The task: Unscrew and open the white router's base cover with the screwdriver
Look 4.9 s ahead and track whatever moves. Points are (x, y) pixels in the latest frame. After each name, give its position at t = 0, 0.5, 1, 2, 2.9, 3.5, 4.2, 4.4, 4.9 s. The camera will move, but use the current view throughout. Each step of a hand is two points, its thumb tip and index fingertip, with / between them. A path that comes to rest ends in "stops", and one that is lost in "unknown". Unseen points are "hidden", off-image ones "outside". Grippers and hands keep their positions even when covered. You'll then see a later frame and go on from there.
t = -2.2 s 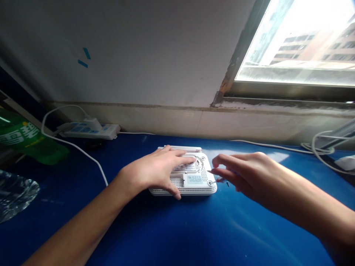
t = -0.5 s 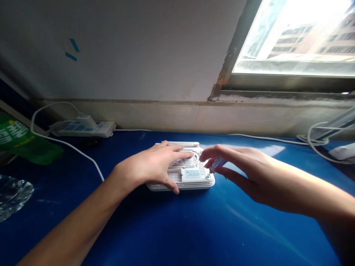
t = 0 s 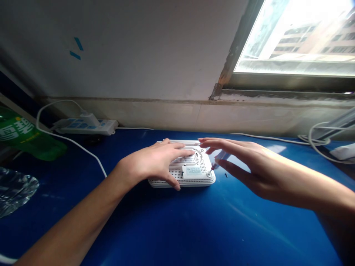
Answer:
right hand: (217, 166)/(201, 145) (209, 166)/(204, 159) (214, 168)/(211, 165) (216, 171)/(207, 157) (216, 168)/(209, 158) (216, 163)/(202, 151) (209, 163)/(206, 153) (218, 153)/(201, 144) (221, 153)/(210, 136)

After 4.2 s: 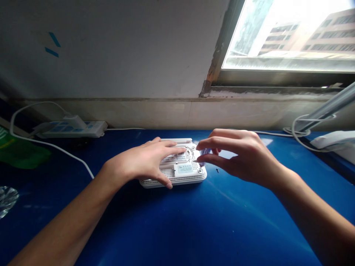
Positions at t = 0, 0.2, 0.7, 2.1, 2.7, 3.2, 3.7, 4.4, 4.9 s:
screwdriver with clear handle: (204, 155) (203, 154) (203, 154) (208, 164) (204, 160) (210, 160) (207, 159) stops
right hand: (199, 160)/(196, 151) (207, 151)/(190, 142) (210, 150)/(199, 133) (207, 161)/(207, 148) (211, 164)/(204, 145) (216, 162)/(213, 142) (210, 162)/(208, 143) (208, 163)/(205, 141) (212, 164)/(207, 142)

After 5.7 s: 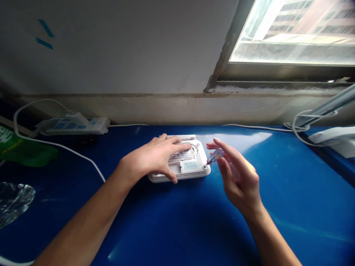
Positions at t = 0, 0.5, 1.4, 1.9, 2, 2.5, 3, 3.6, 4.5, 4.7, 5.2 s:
screwdriver with clear handle: (214, 157) (215, 157) (216, 158) (214, 159) (213, 158) (210, 160) (215, 157) (253, 148) (236, 149) (234, 149) (237, 158)
left hand: (176, 182)/(193, 147) (176, 182)/(194, 147) (176, 182)/(193, 148) (176, 183)/(193, 147) (176, 183)/(194, 147) (176, 182)/(194, 148) (176, 182)/(193, 147) (178, 184)/(193, 149) (188, 166)/(173, 140) (191, 191)/(189, 144) (182, 189)/(191, 145)
right hand: (216, 160)/(215, 140) (215, 160)/(214, 141) (208, 162)/(212, 146) (210, 166)/(210, 145) (210, 167)/(210, 145) (205, 162)/(205, 148) (207, 164)/(215, 141) (232, 149)/(272, 129) (224, 151)/(240, 134) (222, 152)/(237, 135) (219, 161)/(254, 144)

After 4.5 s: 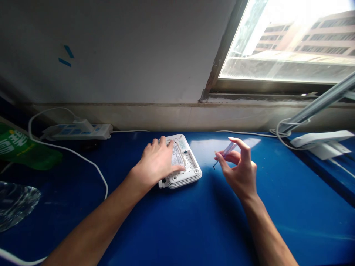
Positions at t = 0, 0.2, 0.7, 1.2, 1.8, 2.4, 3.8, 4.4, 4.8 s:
screwdriver with clear handle: (226, 151) (225, 152) (225, 157) (215, 161) (213, 164) (213, 163) (202, 164) (199, 163) (199, 164)
left hand: (185, 168)/(172, 144) (188, 190)/(186, 148) (180, 189)/(188, 149) (181, 189)/(188, 150) (184, 189)/(188, 149) (192, 178)/(188, 151) (181, 182)/(189, 152) stops
right hand: (216, 154)/(229, 138) (215, 155)/(227, 139) (211, 162)/(236, 145) (204, 167)/(223, 150) (202, 170)/(221, 154) (200, 168)/(221, 152) (198, 166)/(199, 151) (203, 165)/(195, 150) (202, 165)/(195, 151)

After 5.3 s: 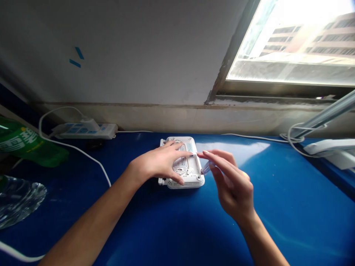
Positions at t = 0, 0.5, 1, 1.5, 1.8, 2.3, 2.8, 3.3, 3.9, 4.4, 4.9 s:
screwdriver with clear handle: (207, 167) (209, 167) (210, 170) (211, 170) (205, 169) (200, 170) (208, 168) (208, 168) (210, 170) (208, 168) (207, 169)
right hand: (212, 168)/(205, 153) (213, 168)/(209, 156) (209, 168)/(206, 160) (205, 171)/(205, 160) (207, 173)/(203, 157) (201, 175)/(196, 161) (213, 170)/(208, 153) (210, 171)/(203, 157) (209, 170)/(205, 158) (212, 169)/(207, 154) (212, 171)/(204, 156)

